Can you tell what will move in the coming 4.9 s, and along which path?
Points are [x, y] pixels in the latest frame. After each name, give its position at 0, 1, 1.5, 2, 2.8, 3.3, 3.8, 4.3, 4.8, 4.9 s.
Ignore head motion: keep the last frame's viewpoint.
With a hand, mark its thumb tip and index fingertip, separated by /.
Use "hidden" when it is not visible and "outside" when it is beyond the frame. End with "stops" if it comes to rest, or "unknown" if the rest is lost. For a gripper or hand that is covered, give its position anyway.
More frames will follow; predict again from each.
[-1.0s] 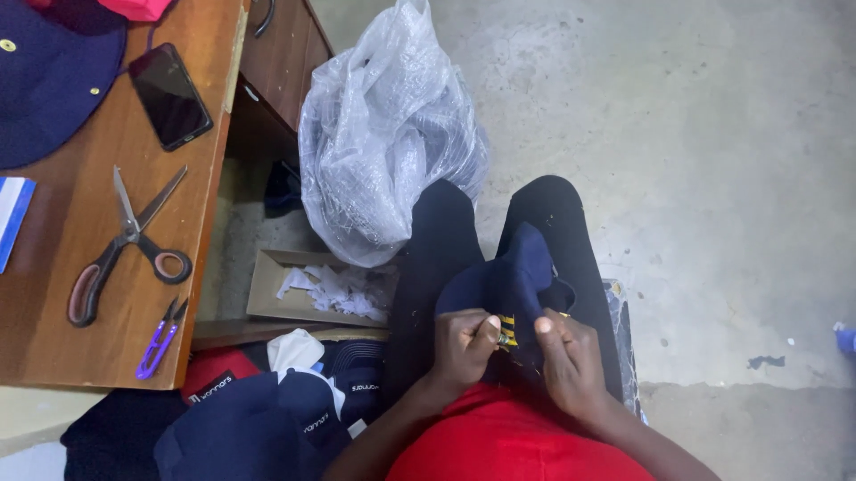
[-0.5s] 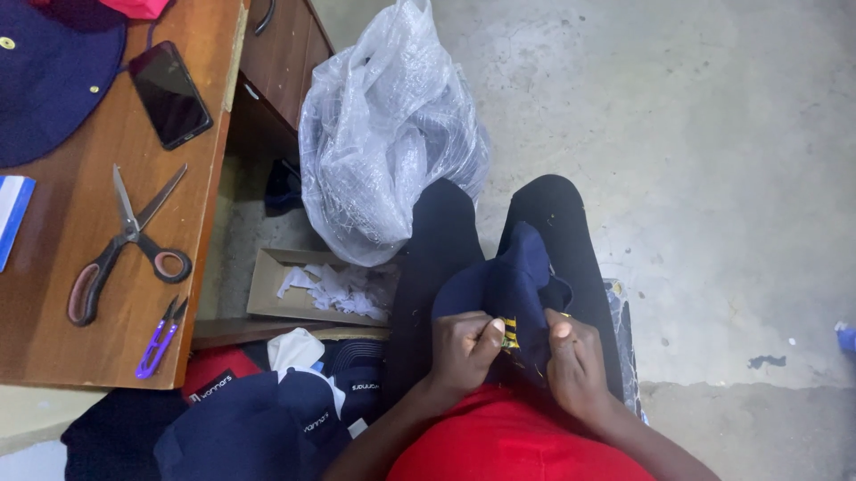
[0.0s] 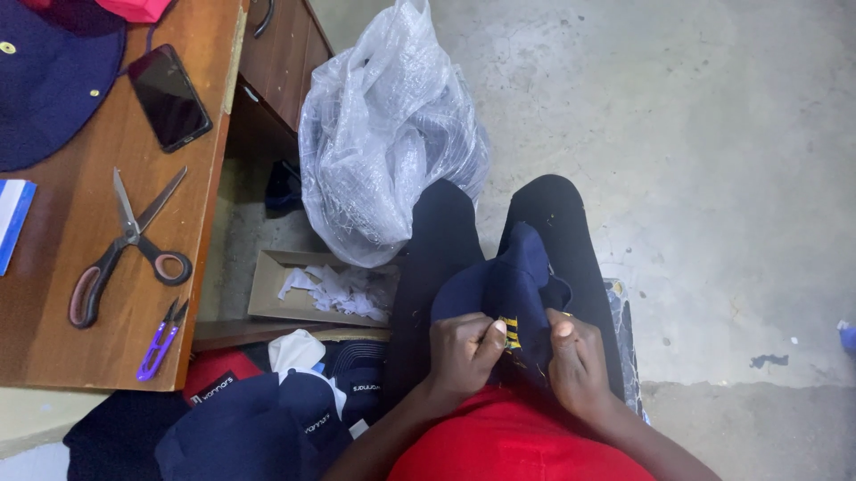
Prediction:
navy cap with yellow embroidered logo: [506, 299] [506, 298] [510, 299] [506, 302] [512, 313] [517, 313] [518, 319] [515, 319] [512, 294] [511, 294]
green lighter: hidden hidden hidden [540, 356] [501, 346] [485, 326] [469, 307] [450, 309] [467, 319] [471, 321]
left hand: [499, 321]/[481, 349] [504, 326]/[492, 349] [509, 317]/[493, 341] [554, 368]/[555, 371] [489, 318]/[502, 361] [494, 301]/[484, 337] [465, 303]/[481, 328] [474, 318]/[482, 309] [506, 326]/[490, 355] [507, 329]/[493, 354]
right hand: [567, 323]/[556, 356] [568, 295]/[560, 340] [564, 280]/[545, 330] [557, 283]/[523, 302] [553, 298]/[514, 318] [543, 292]/[523, 329] [558, 288]/[528, 315] [564, 288]/[523, 301] stops

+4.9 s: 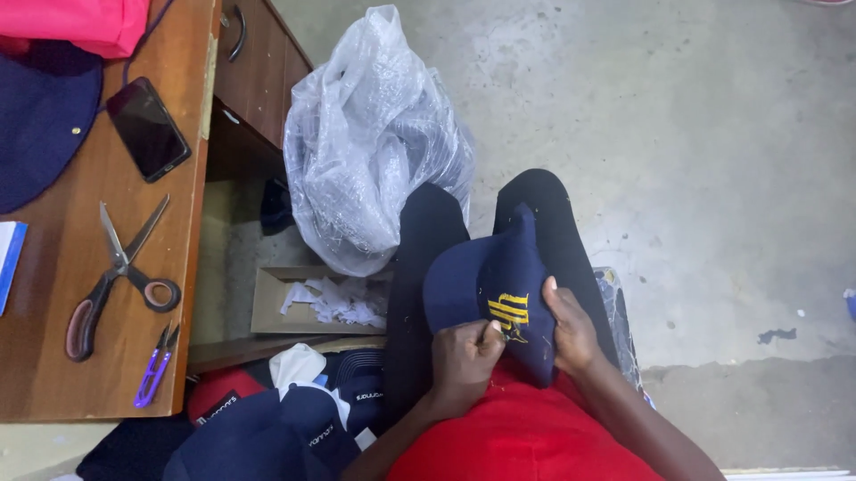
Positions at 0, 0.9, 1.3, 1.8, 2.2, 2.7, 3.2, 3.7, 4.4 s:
navy cap with yellow embroidered logo: [495, 291] [493, 301] [490, 319] [486, 323] [473, 332] [472, 326] [472, 330] [474, 329] [177, 441]
green lighter: [449, 322] [482, 338] [412, 310] [424, 306] [404, 286] [391, 311] [397, 323] [404, 325] hidden
left hand: [492, 326]/[481, 353] [478, 329]/[497, 349] [430, 312]/[439, 306] [439, 314]/[431, 316] [431, 302]/[414, 289] [421, 323]/[409, 309] [425, 334]/[415, 324] [431, 336]/[421, 326] [224, 366]/[231, 352]
right hand: [548, 278]/[511, 299] [543, 276]/[506, 293] [517, 270]/[476, 294] [508, 282]/[478, 298] [487, 291]/[488, 314] [499, 244]/[492, 269] [495, 297]/[499, 286] [474, 303]/[486, 277] [526, 279]/[515, 263]

